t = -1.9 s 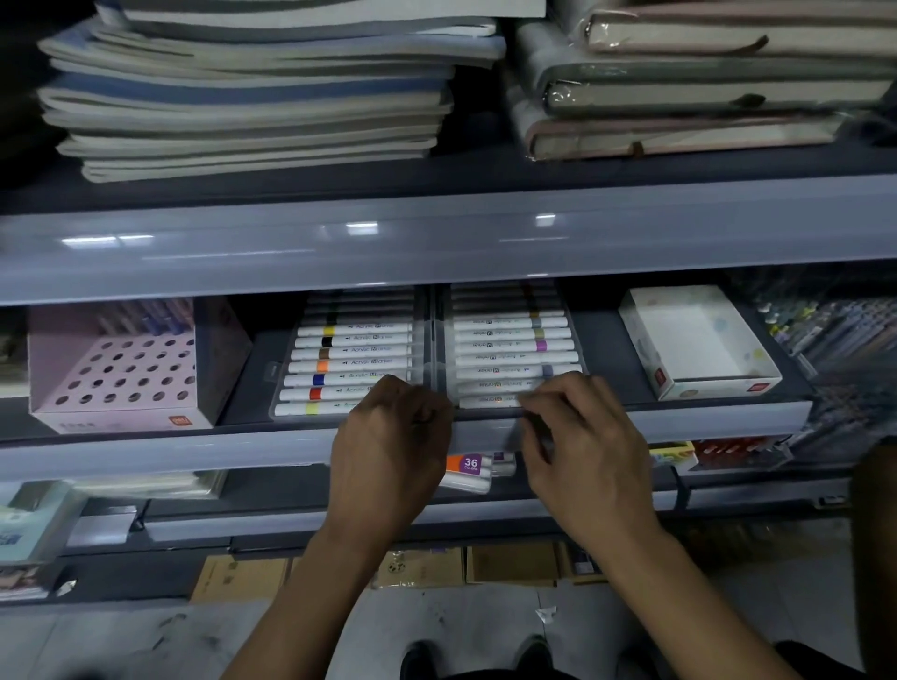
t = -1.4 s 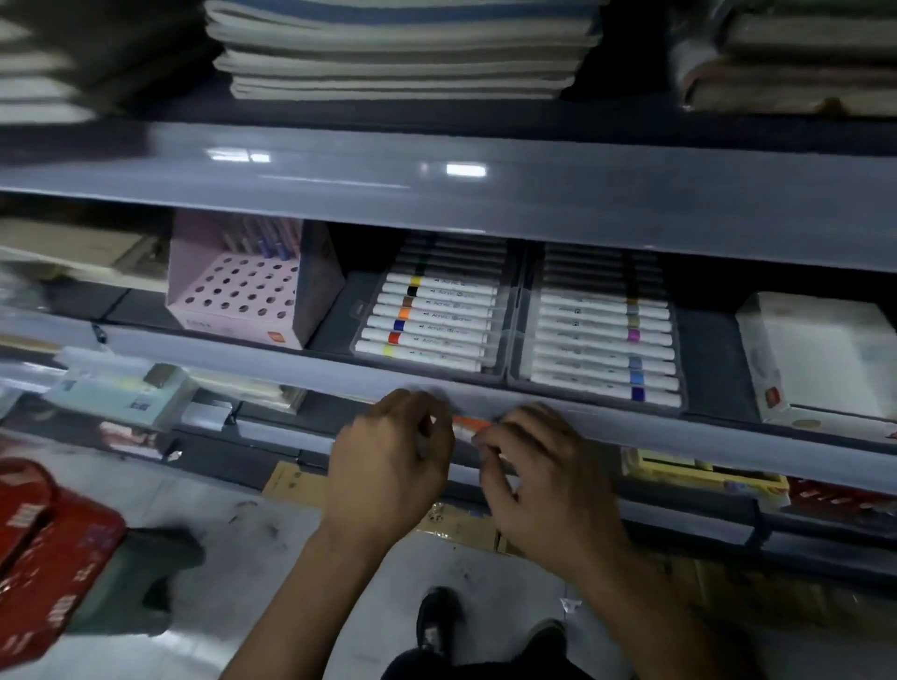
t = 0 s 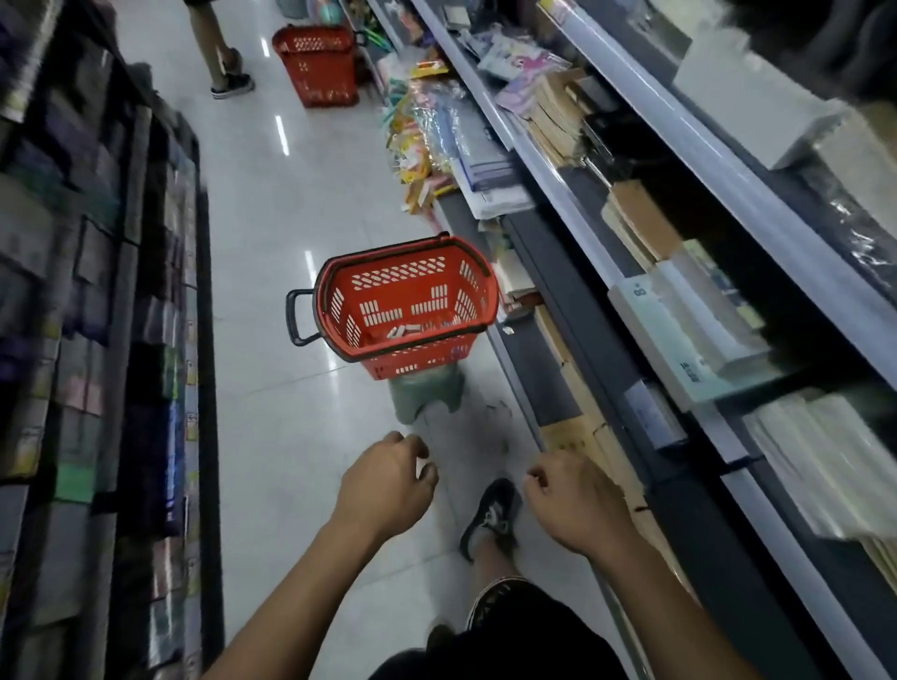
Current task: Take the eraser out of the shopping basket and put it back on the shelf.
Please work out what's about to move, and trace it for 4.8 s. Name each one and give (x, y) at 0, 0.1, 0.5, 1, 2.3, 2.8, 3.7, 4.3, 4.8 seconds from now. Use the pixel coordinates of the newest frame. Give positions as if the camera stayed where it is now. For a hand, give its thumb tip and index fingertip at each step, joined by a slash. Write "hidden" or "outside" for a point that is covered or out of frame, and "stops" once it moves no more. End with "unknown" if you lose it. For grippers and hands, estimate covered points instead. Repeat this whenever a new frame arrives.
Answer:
left hand: (433, 456)/(426, 449) (416, 423)/(410, 418) (375, 303)/(369, 304) (349, 246)/(343, 256) (388, 333)/(391, 336) (384, 331)/(392, 332) (386, 335)/(396, 337) (384, 326)/(391, 324) (387, 330)/(392, 327)
right hand: (528, 472)/(538, 493) (505, 431)/(519, 450) (435, 300)/(445, 310) (395, 255)/(401, 262) (415, 335)/(417, 330) (413, 333)/(412, 330) (410, 330)/(409, 329) (404, 330)/(407, 327) (419, 339)/(417, 332)

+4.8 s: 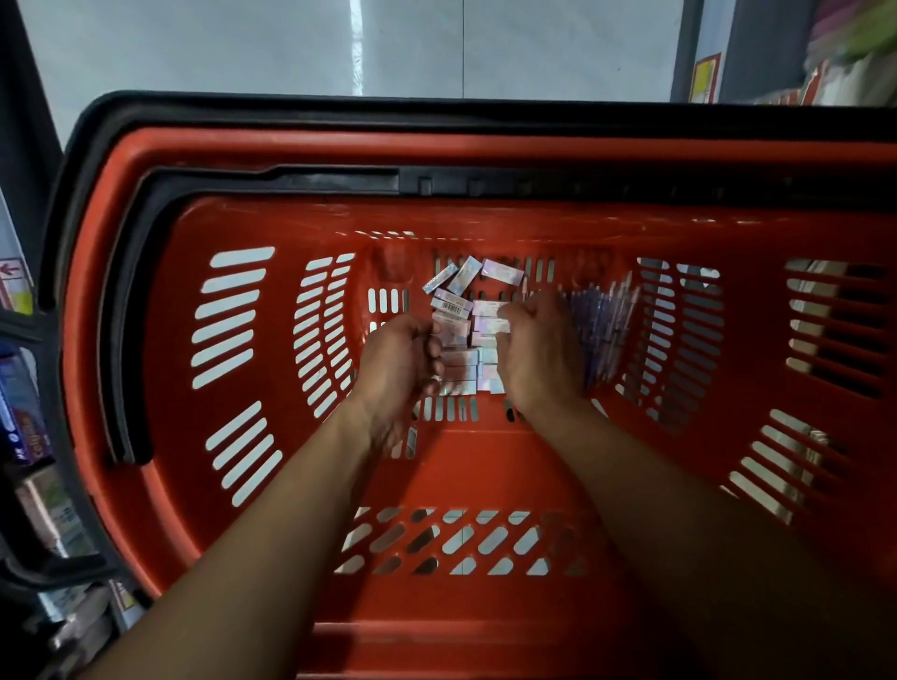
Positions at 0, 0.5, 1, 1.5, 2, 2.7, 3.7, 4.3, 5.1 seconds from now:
bunch of small sleeved erasers: (425, 359) (419, 358) (413, 354) (406, 349) (417, 362) (407, 388) hidden hidden hidden
small pink-sleeved eraser: (502, 272) (502, 272) (499, 270) (445, 325) hidden hidden hidden hidden hidden
small white sleeved eraser: (492, 325) (446, 334) hidden hidden hidden hidden hidden hidden hidden
left hand: (426, 326)/(441, 334) (417, 303)/(455, 326) (420, 320)/(435, 325) (395, 287)/(430, 313) (435, 331)/(434, 324) (413, 320)/(434, 334) unknown
right hand: (508, 334)/(509, 302) (446, 345)/(458, 337) (509, 274)/(514, 254) (430, 343)/(450, 333) (499, 329)/(495, 300) (497, 338)/(505, 332) unknown

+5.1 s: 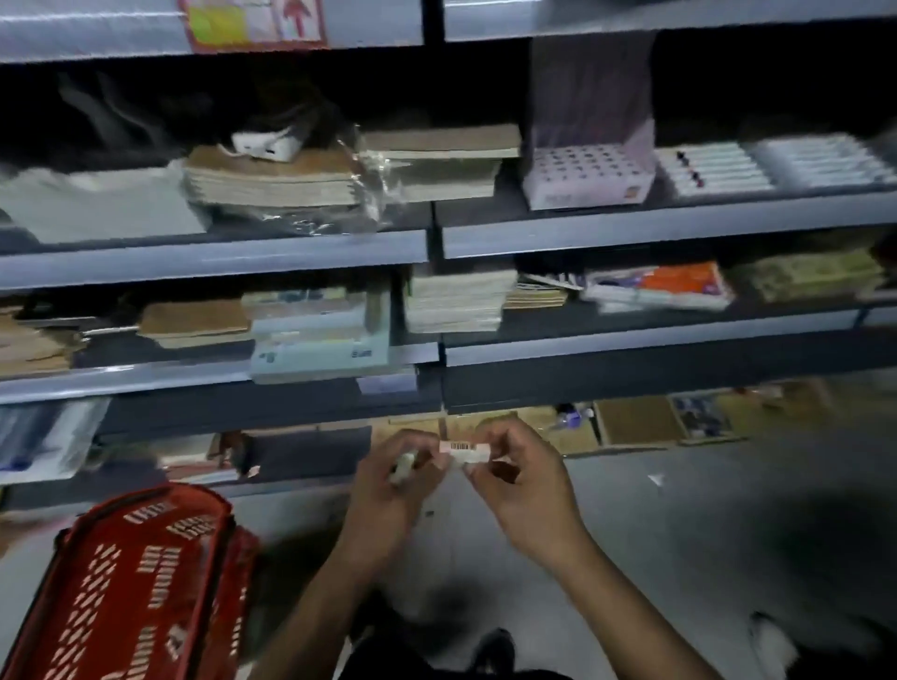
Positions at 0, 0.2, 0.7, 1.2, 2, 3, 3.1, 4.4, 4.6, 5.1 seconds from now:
small white eraser with barcode sleeve: (465, 451) (566, 428) (740, 286) outside outside hidden hidden hidden hidden hidden
bunch of small sleeved erasers: (404, 467) (502, 435) (684, 295) (841, 230) hidden hidden hidden outside outside hidden
left hand: (442, 451)/(443, 451) (544, 430)/(542, 428) (719, 298)/(730, 287) (869, 227)/(892, 220) outside outside outside outside outside outside
right hand: (469, 467)/(470, 445) (561, 439)/(571, 417) (738, 286)/(746, 281) outside outside outside outside outside outside outside

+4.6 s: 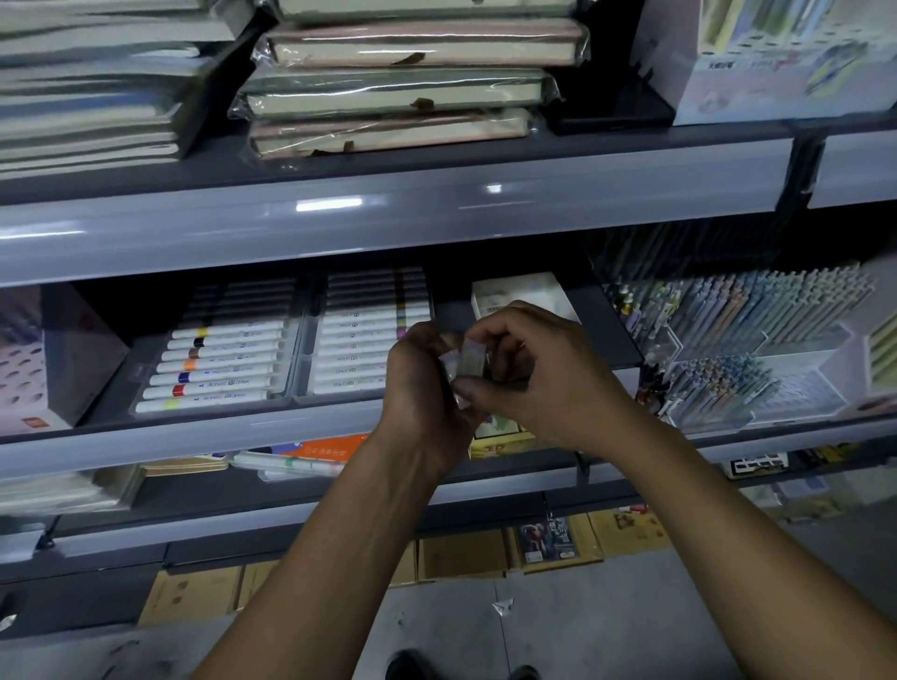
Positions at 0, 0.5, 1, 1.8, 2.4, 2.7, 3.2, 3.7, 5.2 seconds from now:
small pink-sleeved eraser: (472, 359) (491, 345) (500, 340) (546, 296) hidden hidden hidden hidden hidden
left hand: (448, 332)/(458, 348) (471, 331)/(477, 337) (478, 328)/(466, 355) (502, 356)/(504, 352) (489, 359)/(493, 355) (489, 360)/(493, 356) (497, 354)/(494, 348) (440, 362)/(448, 359) (475, 359)/(489, 354)
right hand: (459, 383)/(469, 342) (508, 356)/(488, 327) (519, 338)/(502, 326) (538, 306)/(537, 307) (527, 298)/(529, 291) (537, 302)/(537, 302) (539, 299)/(531, 304) (506, 321)/(501, 329) (508, 306)/(509, 284)

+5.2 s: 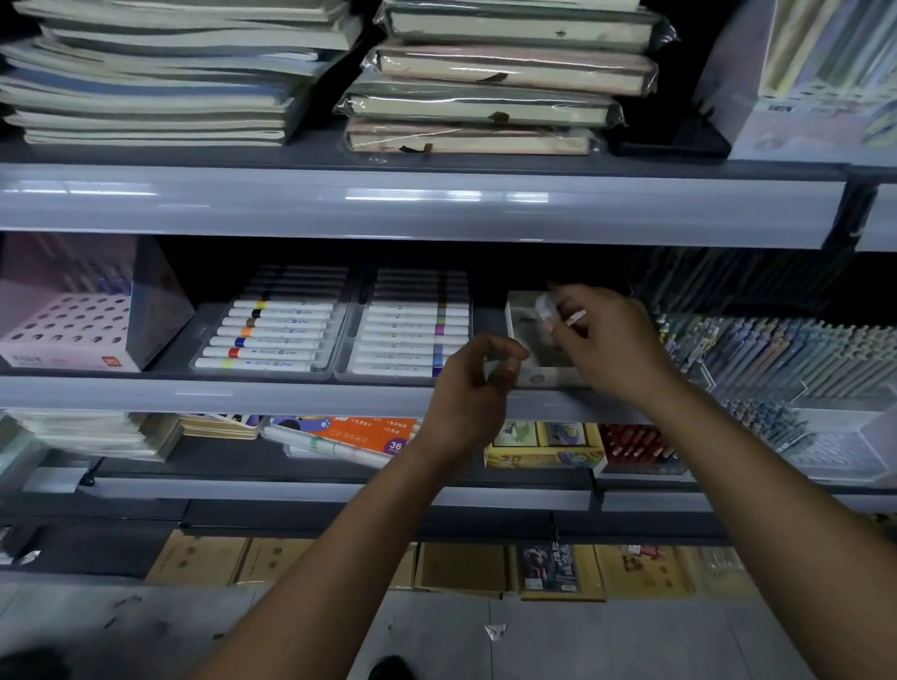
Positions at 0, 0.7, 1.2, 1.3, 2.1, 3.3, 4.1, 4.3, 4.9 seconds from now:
bunch of small sleeved erasers: hidden hidden hidden hidden (489, 364) hidden hidden hidden (506, 372)
small white sleeved eraser: hidden hidden hidden hidden (492, 331) (564, 320) (558, 320) (561, 323) hidden
left hand: (507, 360)/(522, 357) (528, 362)/(530, 356) (527, 365)/(529, 362) (530, 368)/(531, 362) (492, 336)/(502, 320) (523, 359)/(532, 345) (533, 362)/(538, 369) (533, 364)/(538, 370) (498, 359)/(528, 329)
right hand: (545, 315)/(548, 295) (540, 338)/(532, 323) (534, 326)/(535, 320) (537, 328)/(535, 322) (500, 340)/(501, 335) (568, 320)/(554, 309) (578, 328)/(551, 310) (577, 328)/(561, 322) (560, 314)/(551, 309)

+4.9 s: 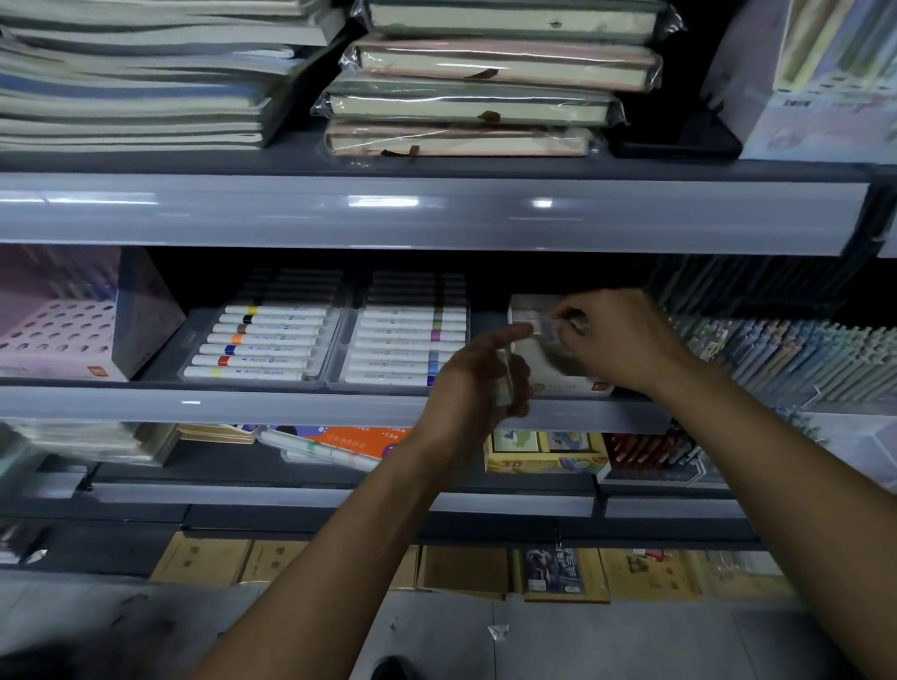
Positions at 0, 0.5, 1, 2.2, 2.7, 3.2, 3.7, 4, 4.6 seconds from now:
bunch of small sleeved erasers: (503, 381) (482, 347) (501, 374) hidden hidden hidden (512, 338) (519, 330) (583, 316)
small white sleeved eraser: hidden (510, 356) (515, 344) (543, 349) hidden hidden hidden hidden hidden
left hand: (495, 368)/(527, 336) (506, 344)/(510, 342) (490, 350)/(519, 345) (530, 373)/(536, 372) (530, 372)/(539, 367) (493, 360)/(520, 356) (508, 333)/(503, 325) (511, 323)/(506, 329) (523, 370)/(525, 369)
right hand: (561, 319)/(551, 314) (499, 376)/(506, 346) (529, 358)/(518, 333) (548, 357)/(544, 341) (549, 345)/(540, 351) (542, 328)/(535, 334) (549, 328)/(538, 331) (530, 342)/(529, 333) (578, 325)/(574, 299)

